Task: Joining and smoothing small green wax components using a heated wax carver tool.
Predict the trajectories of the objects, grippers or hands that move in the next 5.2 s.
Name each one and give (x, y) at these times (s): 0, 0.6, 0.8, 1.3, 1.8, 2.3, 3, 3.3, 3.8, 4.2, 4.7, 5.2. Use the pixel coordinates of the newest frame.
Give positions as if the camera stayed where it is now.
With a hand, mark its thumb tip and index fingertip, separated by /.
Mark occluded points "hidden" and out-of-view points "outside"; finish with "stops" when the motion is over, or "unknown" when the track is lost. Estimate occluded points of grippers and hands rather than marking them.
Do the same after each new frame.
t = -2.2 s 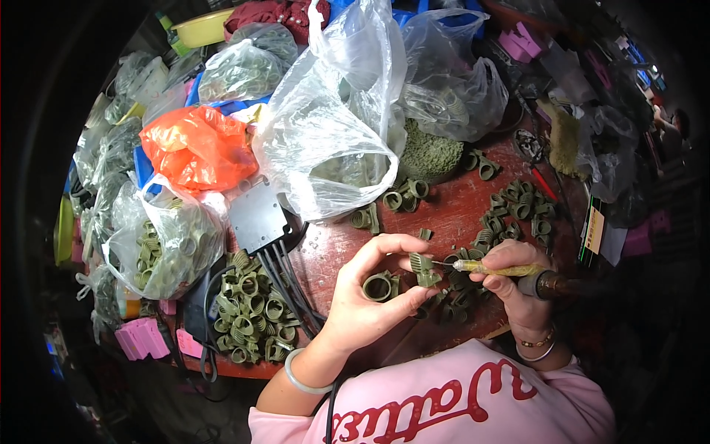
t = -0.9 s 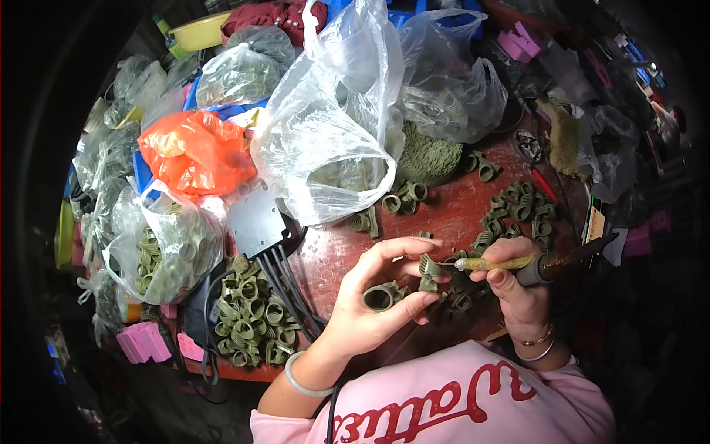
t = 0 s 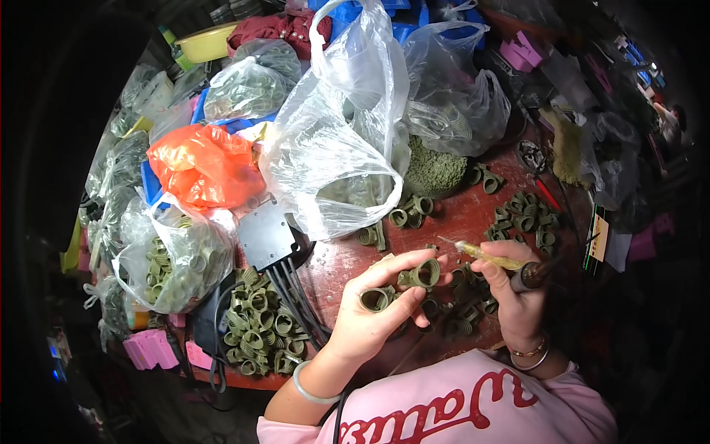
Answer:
black heated wax carver: (532, 275) (493, 274) (503, 264) (488, 270) (488, 271) (494, 253) (524, 188) (498, 183) (498, 265) (494, 256) (504, 207) (509, 212)
yellow pen-shaped carving tool: (495, 259) (479, 244) (486, 237) (482, 248) (473, 249) (478, 241) (549, 201) (524, 196) (513, 252) (518, 269) (531, 226) (539, 235)
bunch of green wax rings: (377, 299) (388, 302) (373, 287) (388, 301) (389, 300) (393, 306) (381, 294) (381, 291) (399, 313) (385, 296) (379, 291) (378, 293)
ribbed green wax ring: (423, 274) (430, 277) (423, 262) (436, 271) (448, 280) (444, 276) (406, 290) (404, 287) hidden hidden hidden hidden
ribbed green wax ring: (491, 182) (491, 182) (491, 182) (491, 182) (491, 182) (491, 182) (491, 182) (491, 182) (450, 284) (438, 275) (429, 272) (428, 272)
left hand: (423, 293)/(428, 250) (422, 290)/(422, 262) (414, 275)/(422, 254) (430, 291)/(421, 267) (437, 305)/(435, 264) (432, 300)/(428, 256) (425, 302)/(417, 287) (422, 293)/(418, 286) (424, 281)/(440, 278) (431, 291)/(432, 268) (418, 278)/(422, 248) (416, 276)/(419, 251)
right hand: (478, 269)/(484, 250) (452, 287)/(470, 264) (463, 273)/(478, 255) (456, 284)/(468, 256) (455, 292)/(470, 260) (464, 277)/(475, 244) (506, 192)/(518, 186) (497, 196)/(510, 184) (467, 275)/(487, 255) (469, 282)/(484, 258) (508, 222)/(518, 204) (511, 226)/(520, 212)

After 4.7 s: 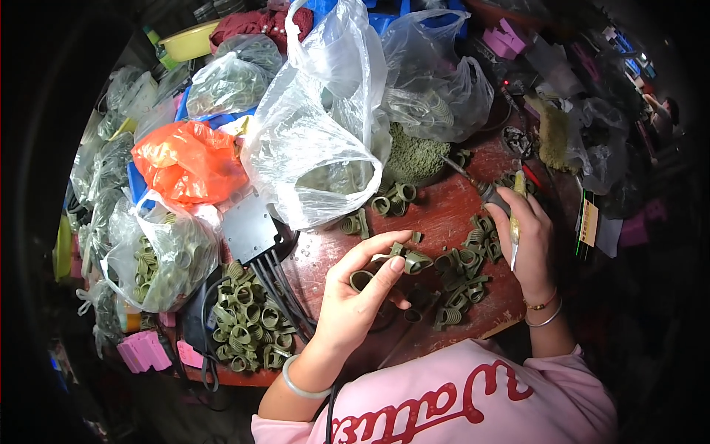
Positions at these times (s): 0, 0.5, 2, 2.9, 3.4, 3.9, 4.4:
black heated wax carver: (488, 193) (494, 197) (483, 234) (447, 219) (548, 265) (534, 255) (491, 257)
yellow pen-shaped carving tool: (517, 211) (525, 220) (518, 248) (481, 246) (496, 249) (494, 249) (473, 244)
ribbed green wax ring: (413, 260) (412, 260) (411, 261) (414, 258) (395, 245) (404, 249) (408, 258)
left hand: (402, 266)/(405, 236) (400, 265)/(402, 240) (400, 268)/(399, 246) (398, 272)/(395, 256) (389, 261)/(391, 248) (397, 267)/(386, 254) (395, 278)/(388, 262)
right hand: (493, 208)/(502, 190) (496, 212)/(504, 197) (482, 255)/(487, 244) (445, 251)/(446, 228) (494, 271)/(474, 237) (479, 254)/(467, 242) (446, 259)/(449, 233)

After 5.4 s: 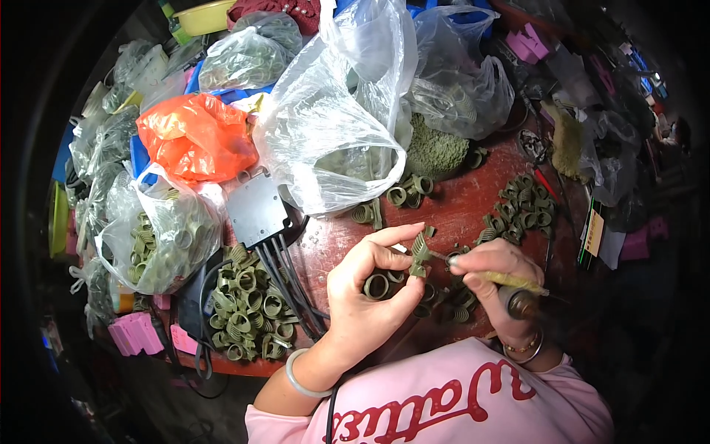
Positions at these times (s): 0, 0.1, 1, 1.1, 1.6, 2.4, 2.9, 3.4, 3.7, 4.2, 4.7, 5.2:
black heated wax carver: (521, 304) (513, 305) (506, 262) (502, 262) (512, 249) (520, 274) (527, 287) (484, 250) (497, 257) (510, 231) (468, 235) (477, 270)
yellow pen-shaped carving tool: (501, 279) (498, 280) (489, 257) (489, 260) (496, 252) (498, 259) (510, 269) (509, 257) (515, 259) (527, 244) (501, 252) (508, 272)
bunch of green wax rings: (377, 286) (377, 287) (380, 293) (380, 292) (373, 291) (374, 276) (378, 281) (392, 293) (381, 274) (360, 268) (383, 275) (385, 274)
ribbed green wax ring: (419, 254) (420, 255) (435, 290) (435, 287) (426, 291) (418, 246) (423, 252) (434, 255) (441, 256) (401, 250) (408, 270) (408, 271)
ribbed green wax ring: hidden hidden hidden hidden hidden hidden hidden hidden hidden (454, 257) (457, 253) (444, 285)
left hand: (418, 273)/(404, 269) (418, 273)/(406, 270) (428, 312)/(413, 299) (428, 315)/(411, 299) (420, 317)/(402, 297) (412, 265)/(401, 259) (420, 273)/(408, 267) (417, 278)/(418, 264) (421, 268)/(421, 241) (401, 260)/(397, 231) (427, 281)/(419, 263) (431, 276)/(429, 269)
right hand: (462, 272)/(462, 255) (455, 277)/(453, 261) (468, 268)/(459, 252) (465, 272)/(455, 258) (470, 263)/(461, 251) (464, 265)/(468, 248) (464, 266)/(466, 255) (443, 261)/(452, 234) (450, 265)/(464, 235) (479, 235)/(483, 223) (459, 255)/(474, 236) (458, 284)/(475, 254)

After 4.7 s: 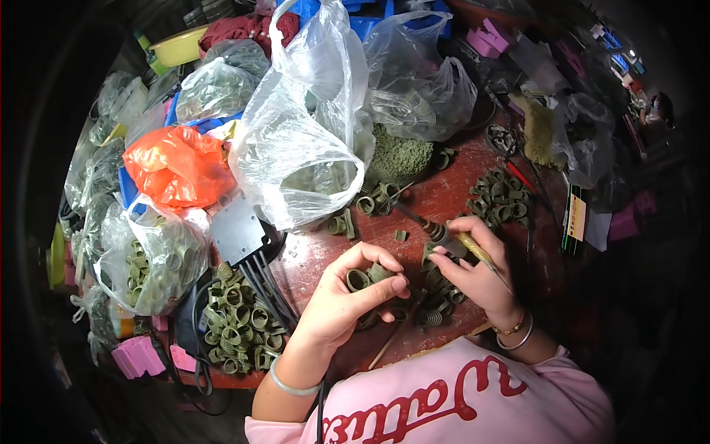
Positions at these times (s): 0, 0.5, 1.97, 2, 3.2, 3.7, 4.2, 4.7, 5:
black heated wax carver: (440, 235) (447, 268) (464, 197) (465, 197) (458, 257) (457, 256) (457, 256) (460, 255) (477, 229)
yellow pen-shaped carving tool: (475, 249) (479, 267) (492, 230) (492, 230) (508, 265) (507, 265) (507, 264) (508, 264) (515, 249)
ribbed green wax ring: (380, 274) (379, 275) (363, 262) stops
ribbed green wax ring: (432, 254) (417, 286) (401, 259) stops
left hand: (399, 283)/(391, 267) (402, 278)/(401, 271) (385, 270)/(380, 246) (384, 270)/(380, 246) (386, 266)/(388, 244) (386, 266)/(388, 244) unknown
right hand: (434, 255)/(446, 235) (431, 284)/(443, 253) (472, 210)/(481, 197) (473, 210)/(481, 197) (465, 272)/(480, 251) (466, 270)/(481, 251) (466, 269)/(480, 252) (467, 267)/(481, 253) (476, 249)/(489, 240)

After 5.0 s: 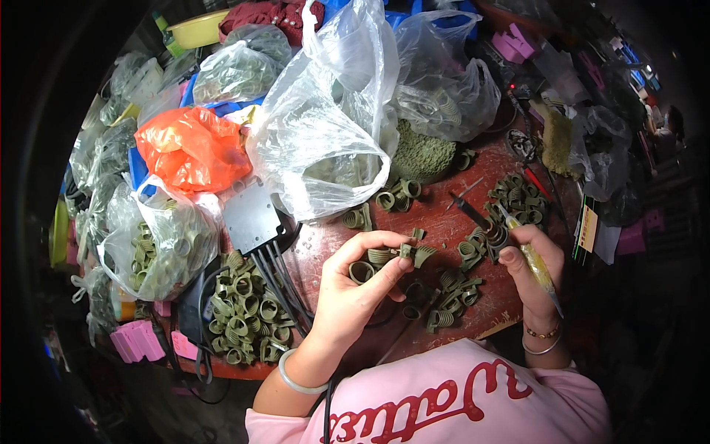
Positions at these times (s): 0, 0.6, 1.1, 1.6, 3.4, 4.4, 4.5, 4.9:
black heated wax carver: (495, 233) (476, 245) (469, 258) (469, 256) (470, 255) (540, 250) (540, 260) (504, 270)
yellow pen-shaped carving tool: (530, 255) (513, 255) (517, 274) (516, 273) (516, 275) (511, 247) (506, 251) (480, 262)
ribbed green wax ring: (379, 256) (373, 258) (372, 258) (372, 258) (371, 258) (368, 248) stops
ribbed green wax ring: (417, 254) (411, 244) (409, 242) (409, 242) (409, 242) (404, 238) stops
left hand: (403, 263)/(402, 243) (402, 263)/(395, 248) (402, 262)/(393, 246) (402, 261)/(393, 247) (403, 263)/(394, 248) (387, 250)/(382, 236) stops
right hand: (493, 253)/(505, 244) (477, 266)/(488, 234) (477, 269)/(493, 252) (475, 267)/(493, 252) (478, 267)/(493, 252) (493, 254)/(493, 228) (482, 256)/(480, 236) (450, 277)/(451, 255)

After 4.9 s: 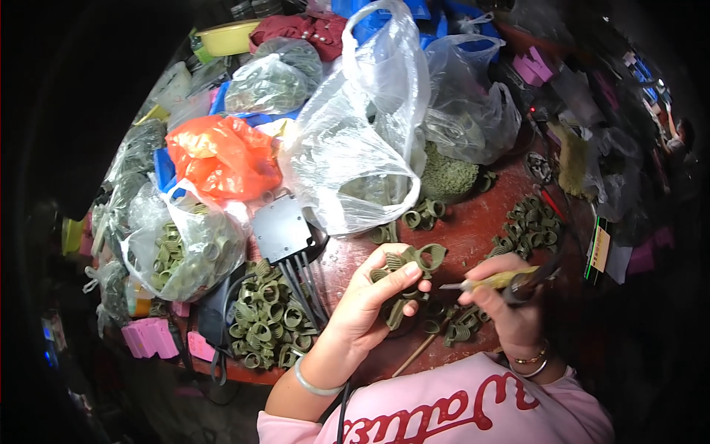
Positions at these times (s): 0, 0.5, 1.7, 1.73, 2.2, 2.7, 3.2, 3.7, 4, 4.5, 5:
black heated wax carver: (521, 287) (545, 273) (520, 276) (519, 275) (512, 280) (509, 282) (514, 278) (537, 264) (503, 275) (494, 275) (494, 279)
yellow pen-shaped carving tool: (499, 280) (526, 276) (507, 281) (506, 281) (498, 288) (499, 288) (506, 283) (524, 267) (526, 276) stops
bunch of green wax rings: (380, 276) (263, 330) hidden hidden hidden hidden hidden hidden hidden hidden hidden
ribbed green wax ring: (428, 258) (311, 290) (267, 290) (267, 287) hidden hidden hidden hidden hidden hidden hidden
ribbed green wax ring: (386, 234) (386, 234) (386, 234) (386, 234) (386, 234) (386, 234) (379, 230) (448, 270) (450, 272) (445, 273) (449, 282)
left hand: (413, 265)/(412, 255) (304, 309)/(285, 296) (270, 313)/(271, 308) (267, 311)/(268, 307) (276, 312)/(267, 290) (359, 269)/(364, 248) (368, 258)/(378, 245) (444, 294)/(438, 276) (435, 289)/(435, 252) (424, 286)/(434, 250) (436, 286)/(449, 254)
right hand: (471, 293)/(473, 273) (504, 287)/(502, 271) (490, 295)/(487, 283) (489, 296)/(487, 284) (482, 303)/(479, 288) (483, 303)/(478, 290) (489, 296)/(483, 285) (503, 278)/(501, 261) (479, 278)/(485, 246) (470, 282)/(478, 249) (474, 284)/(478, 252)

